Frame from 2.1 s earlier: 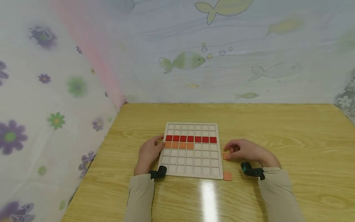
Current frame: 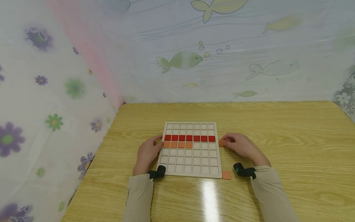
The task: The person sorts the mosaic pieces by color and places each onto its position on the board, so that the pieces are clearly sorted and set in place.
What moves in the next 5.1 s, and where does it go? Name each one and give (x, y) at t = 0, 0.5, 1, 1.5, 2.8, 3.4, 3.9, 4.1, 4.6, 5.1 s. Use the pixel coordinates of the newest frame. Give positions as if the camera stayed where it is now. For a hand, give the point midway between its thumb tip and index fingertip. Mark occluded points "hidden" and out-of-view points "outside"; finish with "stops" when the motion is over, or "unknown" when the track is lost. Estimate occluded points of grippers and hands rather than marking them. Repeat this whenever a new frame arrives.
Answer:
orange square mosaic tile: (222, 143) (221, 142) (218, 142) (215, 142) (199, 140) (198, 144) stops
right hand: (220, 142) (219, 140) (216, 140) (213, 140) (198, 140) (198, 144) stops

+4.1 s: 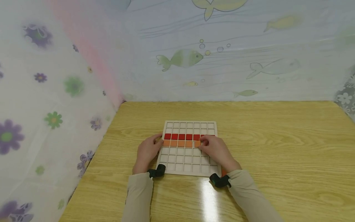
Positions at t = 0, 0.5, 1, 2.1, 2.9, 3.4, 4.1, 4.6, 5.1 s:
right hand: (197, 144) (197, 144) (197, 144) (195, 144) (197, 148) (196, 149) (201, 151) (208, 154) (214, 158)

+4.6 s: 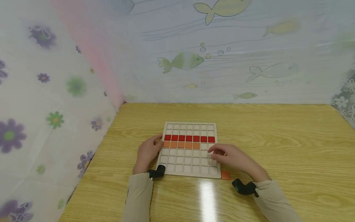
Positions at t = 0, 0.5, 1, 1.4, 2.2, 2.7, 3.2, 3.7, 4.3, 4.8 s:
orange square mosaic tile: (226, 176) (226, 176) (226, 176) (225, 174) (225, 173) (225, 170) (226, 170) (226, 167) (224, 161) (223, 155)
right hand: (208, 155) (214, 159) (217, 166) (220, 172) (222, 171) (222, 170) (221, 169) (220, 167) (219, 160) (219, 154)

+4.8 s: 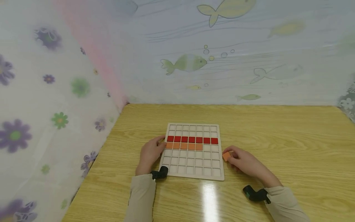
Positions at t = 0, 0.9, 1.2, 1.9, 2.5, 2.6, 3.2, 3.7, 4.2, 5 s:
orange square mosaic tile: (226, 157) (218, 151) (216, 150) (215, 147) (214, 147) (212, 147) (211, 147) (210, 147) stops
right hand: (222, 155) (216, 151) (215, 149) (212, 146) (212, 146) (211, 147) (210, 147) (209, 147) (208, 148) (207, 149)

